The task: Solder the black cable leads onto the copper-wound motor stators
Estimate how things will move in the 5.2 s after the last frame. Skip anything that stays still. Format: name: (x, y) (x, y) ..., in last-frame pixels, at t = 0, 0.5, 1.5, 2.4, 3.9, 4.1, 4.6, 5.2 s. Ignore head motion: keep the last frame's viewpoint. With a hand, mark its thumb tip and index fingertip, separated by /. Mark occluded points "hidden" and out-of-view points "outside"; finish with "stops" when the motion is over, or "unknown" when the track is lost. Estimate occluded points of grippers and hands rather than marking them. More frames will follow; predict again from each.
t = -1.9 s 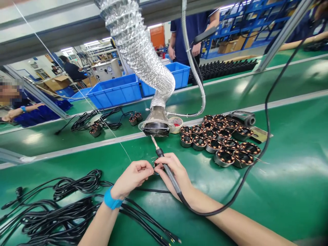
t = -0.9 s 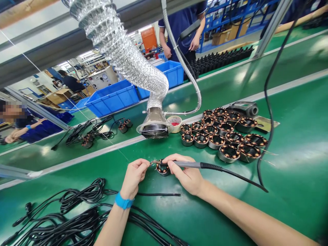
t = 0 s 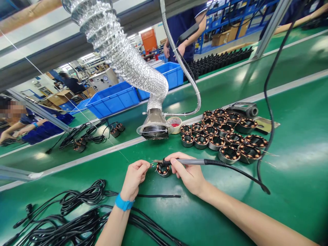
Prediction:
grey soldering iron: (187, 162) (186, 163) (159, 166) (163, 165) (187, 165) (191, 162) (183, 169) (161, 170)
copper-wound motor stator: (164, 169) (164, 169) hidden (155, 169) (163, 170) (163, 170) (163, 170) (158, 170)
coiled black cable: (85, 196) (84, 196) (72, 203) (72, 201) (81, 199) (83, 199) (83, 200) (69, 204)
right hand: (171, 158)/(166, 162) (170, 159)/(165, 163) (153, 163)/(142, 156) (154, 162)/(147, 155) (170, 161)/(166, 166) (175, 158)/(169, 162) (168, 160)/(161, 157) (154, 163)/(144, 156)

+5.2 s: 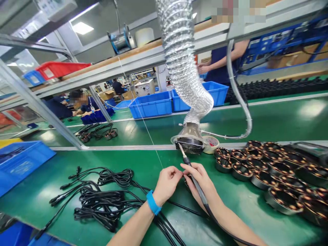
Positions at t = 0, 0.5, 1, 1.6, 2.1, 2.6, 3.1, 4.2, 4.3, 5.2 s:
grey soldering iron: (196, 183) (199, 188) (199, 189) (199, 190) (198, 186) (225, 195) (232, 207) (237, 203) (239, 203) (240, 206)
left hand: (184, 172)/(182, 179) (186, 178)/(181, 183) (187, 177)/(182, 182) (182, 176)/(179, 179) (184, 177)/(180, 181) (188, 179)/(183, 185) (187, 178)/(182, 184) (188, 177)/(182, 183) (188, 179)/(182, 183) (186, 175)/(182, 179)

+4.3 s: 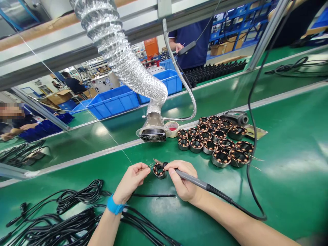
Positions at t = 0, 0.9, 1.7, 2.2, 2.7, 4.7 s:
grey soldering iron: (187, 176) (188, 178) (214, 166) hidden hidden (163, 175)
copper-wound motor stator: (160, 170) (160, 170) (134, 150) stops
copper-wound motor stator: (221, 158) (221, 158) (221, 158) (221, 158) hidden (155, 173)
coiled black cable: (146, 195) (146, 195) (146, 195) (160, 195) (151, 193) (147, 194)
left hand: (152, 168)/(149, 173) (151, 165)/(150, 169) (118, 144)/(121, 147) (164, 185)/(162, 180) (153, 176)/(154, 181) (149, 167)/(152, 168)
right hand: (172, 169)/(166, 171) (172, 170)/(166, 172) (208, 161)/(199, 150) unknown

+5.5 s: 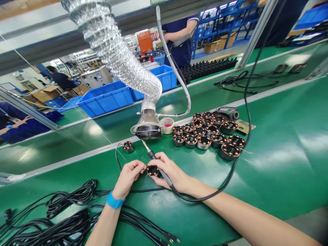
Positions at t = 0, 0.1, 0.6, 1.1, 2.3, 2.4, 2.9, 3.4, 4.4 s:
copper-wound motor stator: (153, 171) (154, 172) (154, 172) (155, 174) (156, 168) (157, 167) (156, 165) (158, 164) (159, 167)
coiled black cable: (141, 191) (141, 191) (141, 191) (141, 191) (141, 191) (141, 191) (152, 189) (159, 186) (144, 171)
left hand: (145, 165)/(146, 170) (145, 164)/(147, 170) (147, 165)/(148, 168) (150, 168)/(150, 174) (143, 166)/(144, 170) (149, 174)/(148, 178) (164, 190)/(162, 187) (161, 187)/(157, 190) (148, 170)/(149, 168)
right hand: (156, 178)/(148, 168) (156, 178)/(148, 168) (157, 178)/(149, 168) (156, 181)/(150, 169) (157, 173)/(150, 165) (158, 172)/(151, 164) (156, 167)/(149, 160) (160, 165)/(151, 156) (156, 168)/(150, 160)

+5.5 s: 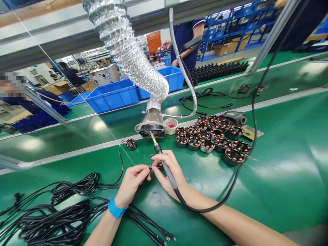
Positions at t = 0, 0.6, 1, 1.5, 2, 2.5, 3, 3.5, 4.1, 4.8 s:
grey soldering iron: (167, 168) (162, 180) (164, 171) (174, 162) (176, 162) (176, 161) (180, 161) (177, 161) (159, 163) (174, 161)
coiled black cable: (147, 171) (147, 166) (147, 162) (147, 159) stops
left hand: (150, 169)/(151, 176) (161, 187)/(157, 190) (154, 174)/(156, 177) (148, 156)/(148, 160) (148, 156)/(148, 160) (148, 156)/(148, 160) (148, 156)/(148, 160) (148, 156)/(148, 160) (152, 160)/(153, 163) (149, 158)/(149, 162)
right hand: (156, 167)/(152, 160) (152, 177)/(146, 168) (155, 168)/(150, 162) (163, 155)/(157, 150) (163, 157)/(158, 160) (164, 157)/(158, 160) (166, 156)/(160, 159) (164, 156)/(158, 157) (155, 162)/(145, 154) (161, 155)/(156, 153)

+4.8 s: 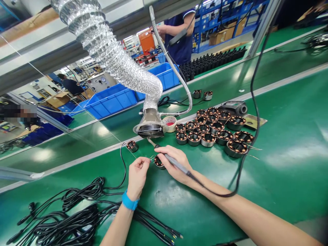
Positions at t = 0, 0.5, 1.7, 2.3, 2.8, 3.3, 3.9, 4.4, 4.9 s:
grey soldering iron: (173, 160) (177, 160) (164, 164) (160, 167) (160, 165) (164, 165) (187, 177) (182, 177) (187, 174)
right hand: (160, 155)/(155, 153) (164, 156)/(160, 161) (155, 159)/(148, 154) (154, 168)/(147, 162) (154, 166)/(150, 161) (159, 160)/(152, 154) (170, 168)/(166, 172) (167, 171)/(163, 176) (170, 166)/(165, 170)

